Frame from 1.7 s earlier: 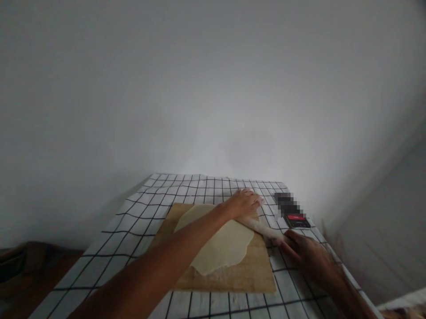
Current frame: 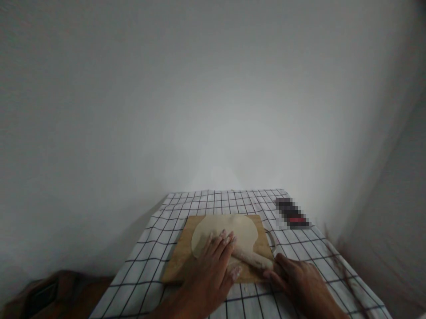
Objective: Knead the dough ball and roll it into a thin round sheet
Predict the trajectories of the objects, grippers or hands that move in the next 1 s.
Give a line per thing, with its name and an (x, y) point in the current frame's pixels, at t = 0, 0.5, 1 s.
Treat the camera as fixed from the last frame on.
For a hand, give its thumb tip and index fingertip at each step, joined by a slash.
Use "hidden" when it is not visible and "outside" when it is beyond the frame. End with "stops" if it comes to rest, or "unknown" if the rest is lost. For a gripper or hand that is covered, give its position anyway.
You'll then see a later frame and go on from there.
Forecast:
wooden rolling pin: (245, 255) (244, 241) (245, 231)
left hand: (233, 267)/(238, 240) (236, 231)/(239, 217) (240, 219)/(244, 210)
right hand: (268, 269)/(275, 270) (262, 250)/(271, 249) (263, 240)/(270, 241)

